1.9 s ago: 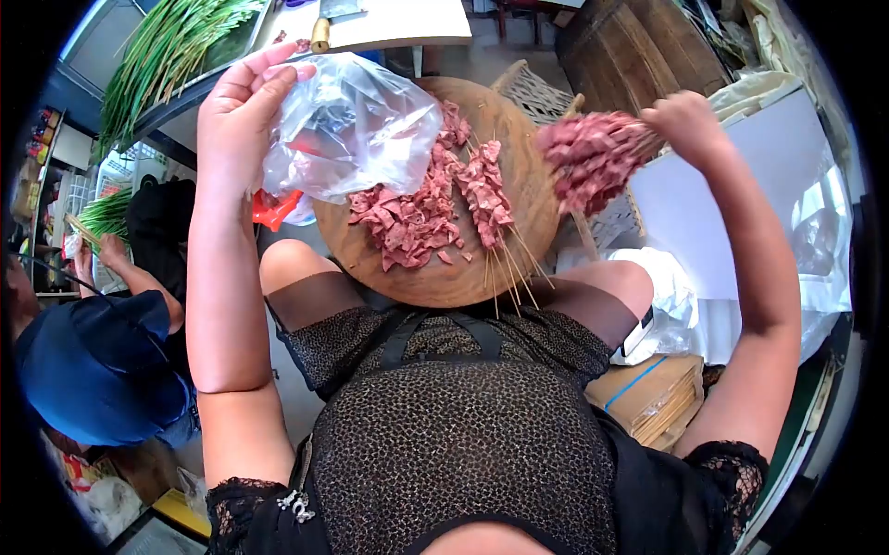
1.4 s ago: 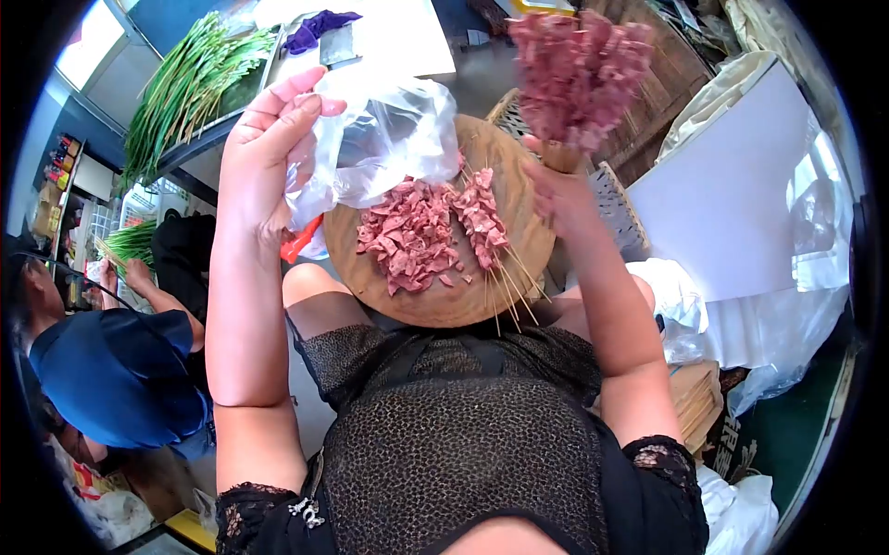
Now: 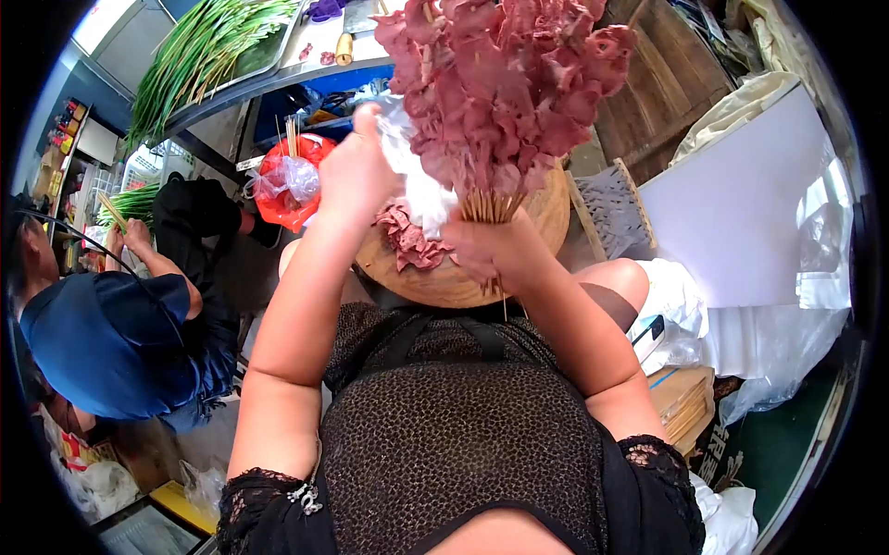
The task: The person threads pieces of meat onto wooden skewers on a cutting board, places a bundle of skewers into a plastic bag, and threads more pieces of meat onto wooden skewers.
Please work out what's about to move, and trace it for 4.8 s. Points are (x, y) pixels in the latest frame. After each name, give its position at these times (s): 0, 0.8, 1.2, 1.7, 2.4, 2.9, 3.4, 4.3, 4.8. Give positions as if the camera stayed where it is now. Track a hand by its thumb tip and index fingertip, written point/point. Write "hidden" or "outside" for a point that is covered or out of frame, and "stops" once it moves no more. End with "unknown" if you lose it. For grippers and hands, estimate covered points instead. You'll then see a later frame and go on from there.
clear plastic bag: (414, 173) (469, 176) (449, 141) (456, 118) (449, 130) (475, 106) (476, 104) (496, 123) (528, 96)
large bundle of meat skewers: (500, 104) (628, 130) (516, 256) (524, 201) (515, 217) (528, 190) (528, 190) (530, 160) (539, 166)
left hand: (389, 162)/(365, 103) (412, 166)/(410, 154) (447, 81)/(440, 98) (439, 144)/(443, 147) (436, 203)/(450, 178) (437, 176)/(432, 169) (438, 167)/(435, 165) (507, 266)/(522, 223) (496, 130)/(487, 84)
right hand: (446, 227)/(454, 230) (585, 184)/(587, 184) (557, 280)/(559, 256) (576, 245)/(576, 221) (586, 234)/(575, 221) (588, 224)/(583, 209) (591, 224)/(584, 212) (565, 213)/(566, 209) (560, 219)/(538, 243)

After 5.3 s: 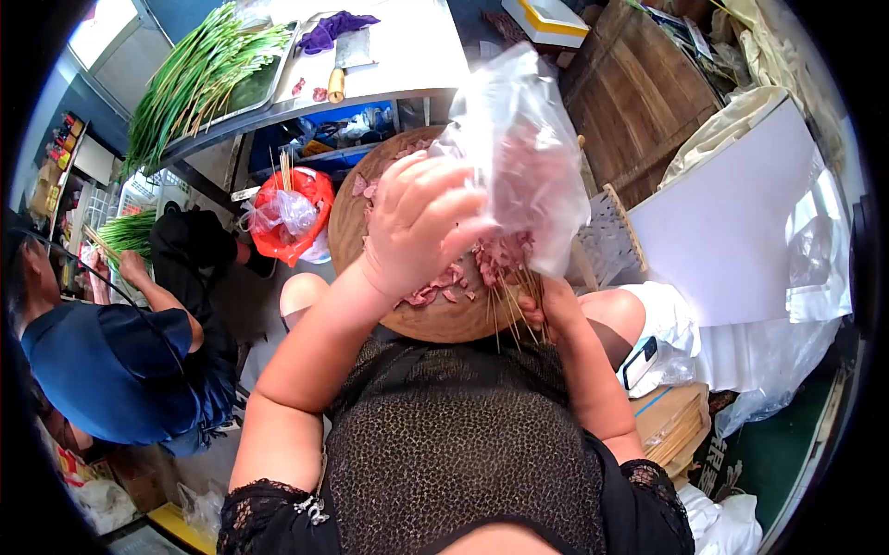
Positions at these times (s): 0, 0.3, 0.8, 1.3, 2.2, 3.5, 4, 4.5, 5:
clear plastic bag: (517, 155) (529, 146) (567, 172) (500, 209) (513, 178) (453, 130) (518, 226) (301, 78) (297, 113)
large bundle of meat skewers: (531, 194) (543, 181) (560, 193) (515, 231) (518, 198) (443, 141) (507, 213) (314, 89) (310, 118)
left hand: (482, 222)/(471, 185) (455, 203)/(443, 166) (488, 299)/(495, 261) (425, 111)/(434, 119) (414, 225)/(392, 192) (487, 210)/(487, 202) (433, 186)/(432, 178) (442, 179)/(440, 157) (416, 174)/(412, 161)
right hand: (545, 255)/(510, 280) (559, 246)/(507, 274) (585, 247)/(542, 270) (558, 286)/(512, 338) (537, 242)/(517, 239) (492, 234)/(488, 222) (413, 258)/(428, 252) (449, 147)/(435, 147) (426, 176)/(432, 163)

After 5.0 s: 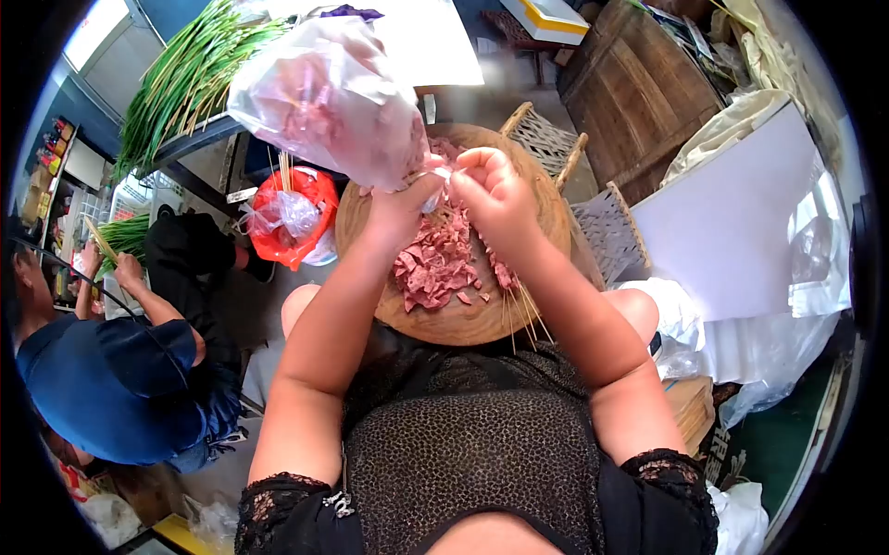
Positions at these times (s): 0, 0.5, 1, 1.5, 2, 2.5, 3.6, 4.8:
clear plastic bag: (331, 104) (335, 122) (402, 108) (403, 98) (424, 47) (410, 36) (408, 63) (408, 63)
large bundle of meat skewers: (340, 111) (347, 136) (404, 121) (398, 109) (415, 55) (406, 46) (474, 102) (474, 102)
left hand: (441, 175)/(436, 161) (447, 169)/(448, 155) (462, 210)/(456, 181) (458, 201)/(452, 179) (432, 182)/(419, 151) (430, 182)/(426, 157) (446, 231)/(451, 211) (417, 261)/(421, 241)
right hand: (455, 178)/(461, 164) (433, 190)/(428, 189) (476, 167)/(472, 167) (459, 228)/(463, 209) (455, 153)/(454, 152) (436, 92)/(444, 90) (681, 433)/(673, 444) (677, 428)/(678, 439)

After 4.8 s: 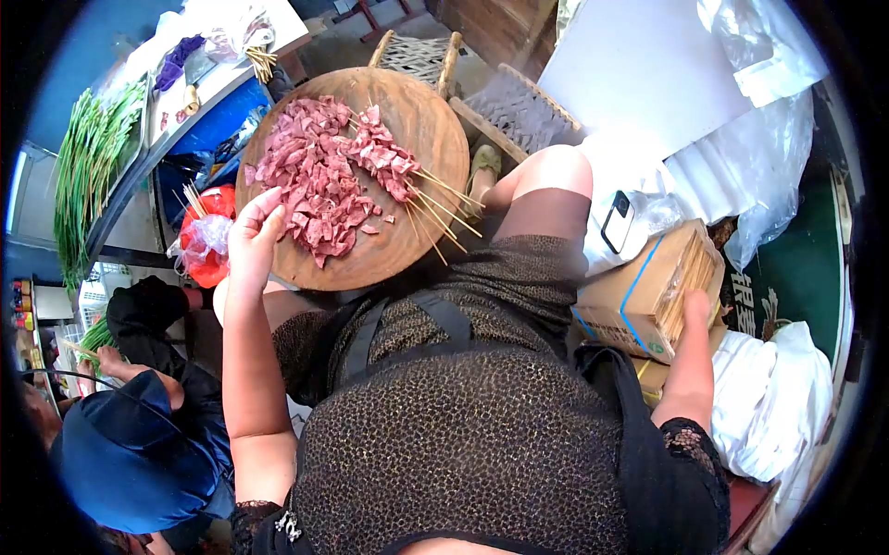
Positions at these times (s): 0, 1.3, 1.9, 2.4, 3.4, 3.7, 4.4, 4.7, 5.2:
small pile of meat skewers: (385, 158) (383, 157) (404, 126) (399, 117) stops
bunch of bare wooden skewers: (692, 284) hidden (429, 123) (434, 122) (411, 116) (442, 118) (386, 150) (354, 167) (369, 170)
piece of raw meat: hidden hidden hidden hidden hidden hidden (290, 160) (265, 164) (258, 160)
left hand: (280, 211)/(281, 191) (386, 172)/(379, 168) (417, 128)/(415, 125) (351, 118)/(354, 106) (353, 182)/(350, 180) (354, 194)/(349, 188) (285, 165)/(293, 154) (269, 165)/(277, 156) (261, 162)/(265, 153)
right hand: (686, 286)/(693, 298) (561, 181)/(552, 179) (441, 169)/(440, 155) (446, 160)/(448, 144) (430, 149)/(434, 136) (438, 144)/(445, 138) (387, 187)/(386, 198) (375, 215)/(370, 214) (384, 214)/(377, 209)

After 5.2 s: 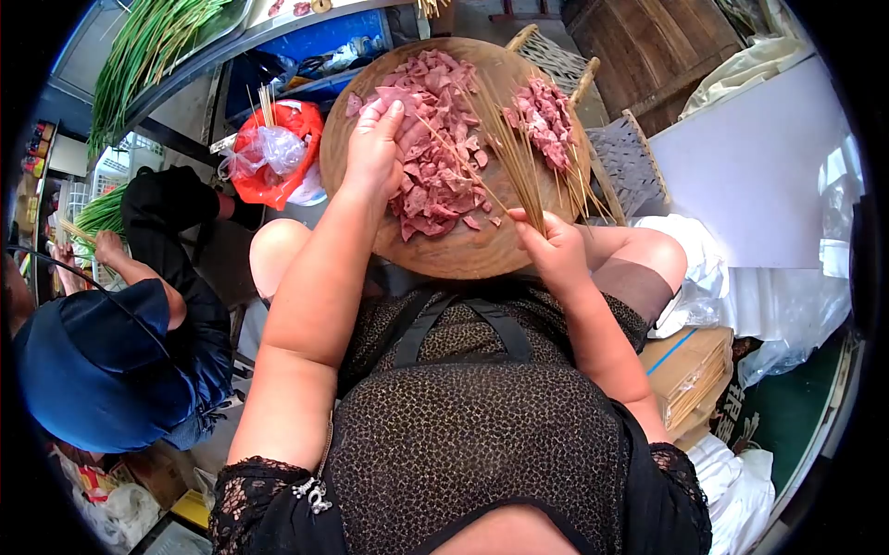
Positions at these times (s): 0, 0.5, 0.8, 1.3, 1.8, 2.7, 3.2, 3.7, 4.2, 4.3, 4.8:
bunch of bare wooden skewers: (520, 173) (520, 177) (518, 175) (523, 172) (528, 170) (538, 164) (511, 174) (513, 169) (529, 172) stops
single wooden skewer: (461, 164) (463, 165) (468, 167) (476, 172) (484, 176) (488, 154) (457, 170) (464, 169) (477, 168) (479, 169) (476, 176)
piece of raw meat: (394, 100) (405, 109) (417, 108) (430, 116) (445, 126) (502, 175) (481, 197) (487, 195) (499, 192) (499, 193) (494, 197)
left hand: (398, 104)/(405, 95) (404, 108)/(413, 102) (419, 110)/(424, 105) (416, 104)/(433, 103) (430, 115)/(447, 116) (432, 152)/(427, 140) (396, 118)/(406, 115) (406, 104)/(420, 105) (426, 109)/(436, 113) (429, 112)/(441, 115) (422, 112)/(437, 108)

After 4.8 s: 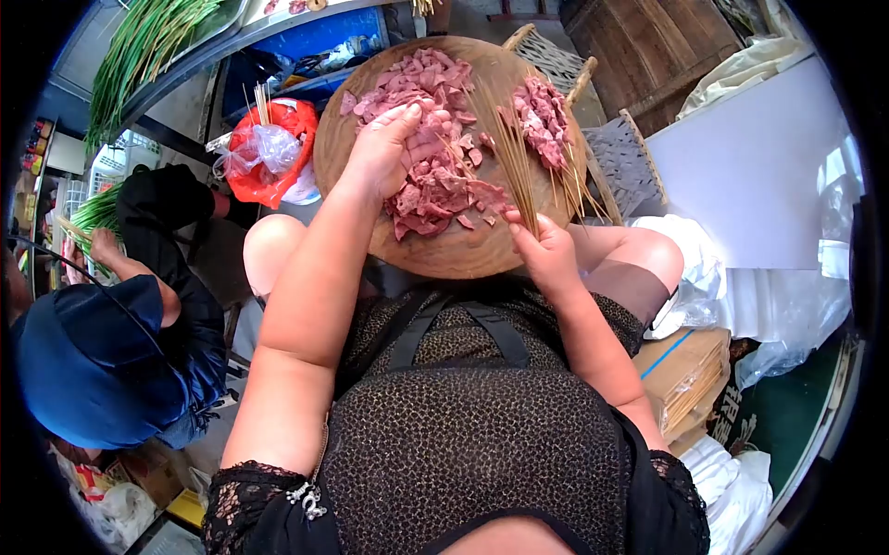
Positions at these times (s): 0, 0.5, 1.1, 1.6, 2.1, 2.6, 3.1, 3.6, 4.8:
bunch of bare wooden skewers: (518, 173) (519, 168) (544, 143) (534, 168) (519, 178) (517, 177) (521, 175) (520, 174) (474, 152)
single wooden skewer: (469, 175) (472, 174) (499, 142) (481, 162) (464, 175) (470, 178) (472, 177) (474, 176) (434, 160)
piece of raw meat: (488, 196) (488, 189) (512, 161) (499, 187) (490, 204) (491, 202) (495, 201) (489, 194) hidden
left hand: (415, 109)/(431, 106) (439, 119)/(457, 122) (450, 180)/(459, 168) (427, 115)/(430, 108) (407, 103)/(422, 100) (425, 115)/(431, 106) (422, 110)/(443, 109) (439, 117)/(454, 121) (413, 106)/(442, 109)
right hand: (512, 228)/(506, 217) (511, 222)/(505, 211) (530, 198)/(524, 189) (523, 221)/(516, 210) (514, 235)/(507, 224) (516, 233)/(511, 220) (517, 231)/(510, 220) (511, 225)/(504, 214) (471, 219)/(465, 208)

